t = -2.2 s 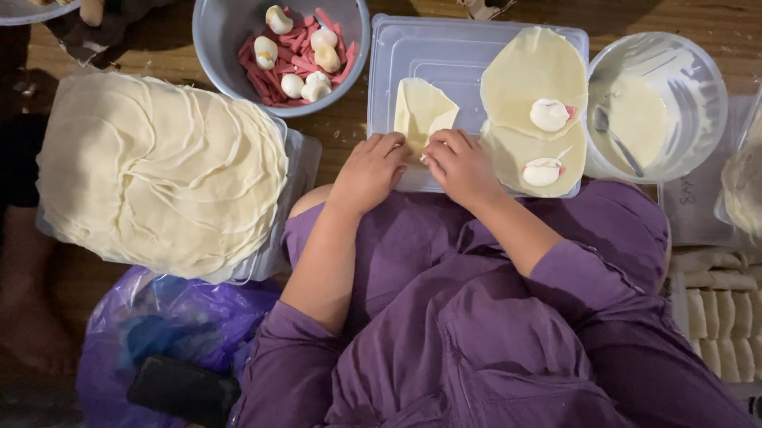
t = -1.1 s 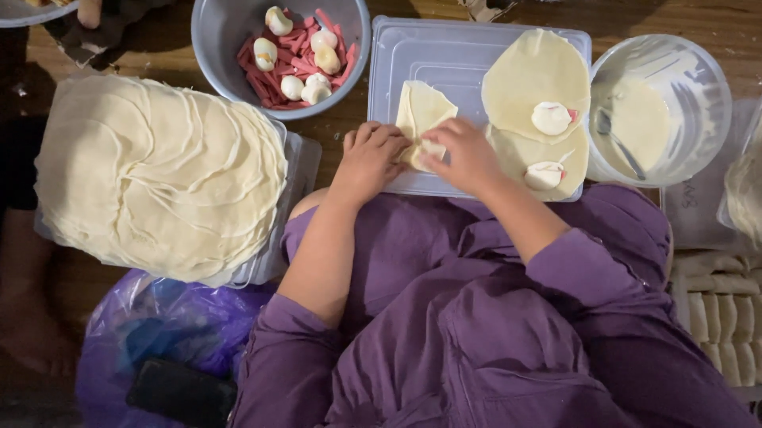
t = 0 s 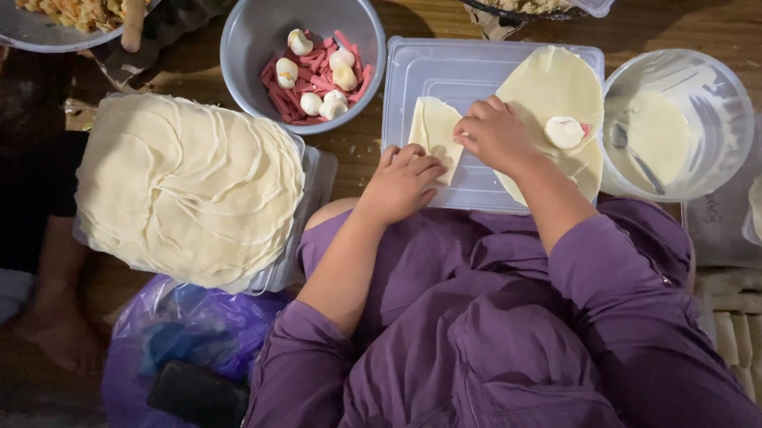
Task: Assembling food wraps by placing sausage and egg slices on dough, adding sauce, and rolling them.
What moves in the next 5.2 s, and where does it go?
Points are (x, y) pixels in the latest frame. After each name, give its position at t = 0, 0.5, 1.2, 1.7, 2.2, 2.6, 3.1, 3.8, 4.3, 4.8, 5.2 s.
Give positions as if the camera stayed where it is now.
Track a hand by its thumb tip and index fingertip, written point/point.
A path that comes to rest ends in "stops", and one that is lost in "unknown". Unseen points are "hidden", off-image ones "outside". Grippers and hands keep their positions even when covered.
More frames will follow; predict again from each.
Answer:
filled dough wrap: (437, 140) (439, 142) (436, 134) (437, 119) (430, 119) (433, 114) (455, 97) (521, 207) (578, 206) outside outside
left hand: (433, 194)/(440, 171) (421, 187)/(421, 158) (423, 138)/(421, 123) (421, 113)/(415, 98) (422, 139)/(429, 114) (418, 124)/(422, 96) (443, 116)/(453, 84) (498, 171)/(522, 152) (592, 209)/(626, 180) (489, 246)/(501, 233) (414, 207)/(420, 200)
right hand: (463, 143)/(464, 136) (446, 161)/(445, 154) (446, 145)/(446, 137) (455, 125)/(455, 120) (440, 134)/(439, 114) (452, 135)/(447, 110) (460, 109)/(459, 82) (512, 280)/(533, 178) (583, 228)/(593, 182) outside outside

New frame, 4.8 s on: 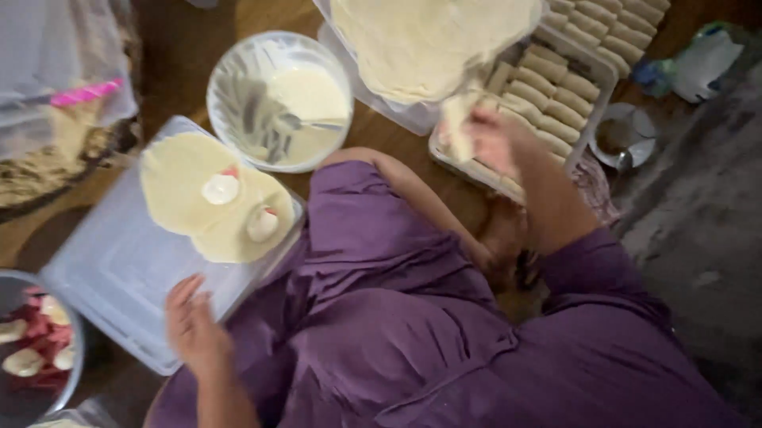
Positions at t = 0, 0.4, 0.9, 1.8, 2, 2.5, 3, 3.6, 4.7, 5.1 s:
filled dough wrap: (457, 128) (487, 110) hidden hidden hidden hidden hidden hidden hidden hidden
filled dough wrap: (193, 178) (193, 178) (193, 178) (193, 178) (193, 178) (194, 197) (191, 188) (194, 186) (180, 190) (202, 176)
clear lidded plastic box: (169, 244) (169, 244) (162, 226) (156, 261) (165, 255) (125, 247) stops
left hand: (205, 300)/(204, 282) (166, 313)/(159, 306) (234, 287)/(199, 274) (183, 323)/(178, 311) (185, 305)/(191, 307) (218, 246)/(206, 246) (204, 229)/(195, 227) (197, 220)/(189, 219) (177, 233)/(169, 236) (196, 222)/(195, 215)
right hand: (473, 130)/(464, 115) (504, 118)/(484, 97) (501, 124)/(484, 103) outside (173, 404)/(99, 392) (242, 217)/(237, 211) (234, 203)/(234, 201) (237, 198)/(227, 194) (195, 194)/(169, 189) (251, 184)/(244, 178)

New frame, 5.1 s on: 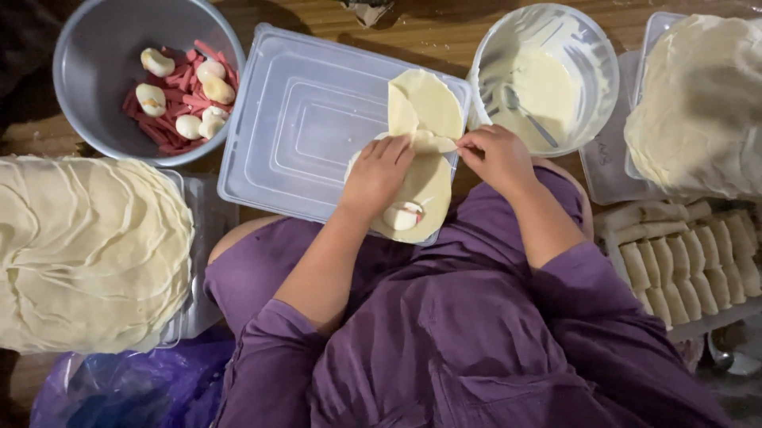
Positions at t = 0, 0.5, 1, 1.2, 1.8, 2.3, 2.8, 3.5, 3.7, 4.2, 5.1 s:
filled dough wrap: (426, 117) (411, 112) (415, 113) (411, 107) (414, 115) (412, 117) (412, 116) (406, 110) (405, 97) (404, 96) (414, 91)
left hand: (408, 158)/(411, 151) (405, 142)/(394, 120) (409, 158)/(411, 133) (425, 177)/(432, 133) (407, 164)/(407, 135) (409, 172)/(410, 125) (401, 160)/(404, 135) (395, 144)/(393, 117) (382, 105)/(377, 87) (384, 115)/(385, 93) (398, 106)/(394, 83)
right hand: (462, 155)/(462, 146) (433, 142)/(431, 142) (445, 124)/(434, 107) (439, 104)/(426, 89) (435, 125)/(431, 116) (432, 137)/(430, 115) (424, 154)/(427, 133) (417, 143)/(417, 120) (428, 101)/(427, 99) (414, 110)/(410, 93) (431, 105)/(428, 79)

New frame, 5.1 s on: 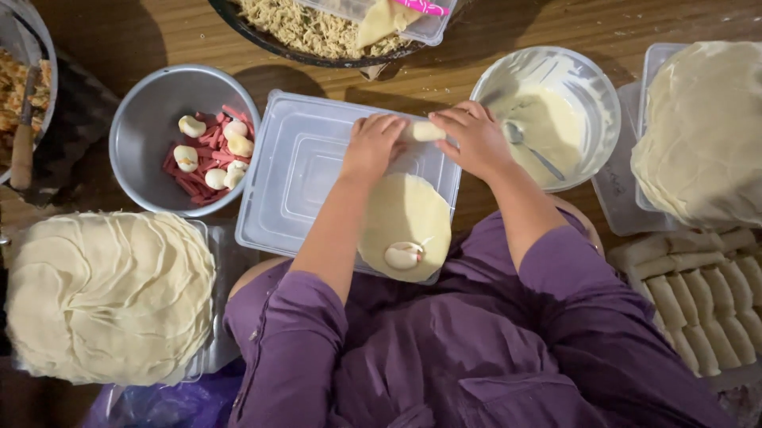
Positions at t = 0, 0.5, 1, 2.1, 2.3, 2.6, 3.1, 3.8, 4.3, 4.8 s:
filled dough wrap: (423, 131) (428, 207) (498, 215) outside hidden hidden hidden hidden hidden hidden
filled dough wrap: (405, 228) (405, 228) (405, 228) (405, 228) (405, 228) (405, 228) (405, 258) (406, 258) (408, 252) (406, 248)
left hand: (411, 144)/(406, 125) (365, 177)/(435, 170) (434, 216)/(477, 198) (379, 245)/(382, 235) (374, 231)/(374, 224) (391, 265)/(375, 250) (401, 274)/(393, 265) (409, 266)/(400, 259) (405, 260)/(400, 256) (402, 251)/(400, 243)
right hand: (438, 142)/(433, 120) (448, 219)/(439, 160) (510, 247)/(517, 199) (761, 230)/(751, 219) (756, 245)/(755, 215) (736, 273)/(743, 265) (456, 274)/(456, 266) (449, 265)/(455, 259) (456, 238)/(455, 236) (429, 256)/(419, 244)

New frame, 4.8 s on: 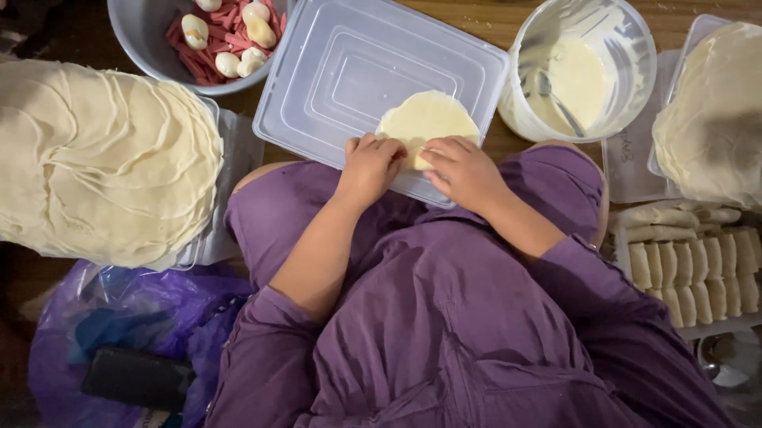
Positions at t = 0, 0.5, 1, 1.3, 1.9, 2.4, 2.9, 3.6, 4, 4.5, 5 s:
filled dough wrap: (427, 133) (431, 139) (447, 141) (447, 141) (436, 136) (437, 138) (436, 134) (436, 123) (438, 118) (444, 107) (457, 92)
left hand: (399, 165)/(400, 155) (393, 177)/(393, 167) (430, 179)/(432, 174) (452, 206)/(458, 174) (418, 161)/(416, 147) (427, 191)/(436, 146) (423, 175)/(425, 155) (415, 142)/(414, 127) (425, 132)/(426, 119) (424, 93)/(425, 82) (444, 113)/(453, 82)
right hand: (430, 171)/(422, 156) (431, 177)/(422, 158) (483, 173)/(485, 165) (485, 172)/(484, 166) (442, 168)/(443, 161) (456, 141)/(460, 128) (438, 174)/(441, 155) (450, 148)/(452, 133) (454, 132)/(446, 120) (468, 101)/(464, 97) (466, 82)/(471, 57)

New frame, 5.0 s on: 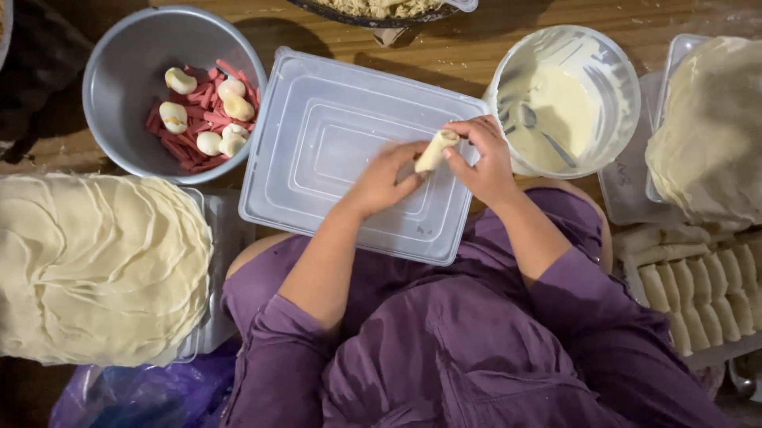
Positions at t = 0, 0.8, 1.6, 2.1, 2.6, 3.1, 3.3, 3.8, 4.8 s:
filled dough wrap: (437, 151) (482, 202) (747, 256) (744, 220) hidden hidden hidden hidden hidden
clear lidded plastic box: (364, 156) (364, 156) (364, 156) (364, 156) (364, 156) (364, 156) (364, 156) (364, 156) (331, 166)
left hand: (427, 177)/(431, 145) (395, 188)/(481, 197) (337, 250)/(360, 232) (273, 243)/(320, 227) (283, 239)/(320, 223) (297, 235)/(331, 221) (297, 239)/(330, 222) (301, 240)/(326, 224) (226, 189)/(212, 186)
right hand: (442, 148)/(443, 125) (490, 240)/(485, 199) (750, 254)/(747, 253) (741, 220)/outside (728, 200)/(761, 198) (714, 199)/(725, 201) (734, 202)/(752, 203) (710, 195)/(723, 195) (391, 277)/(379, 245)

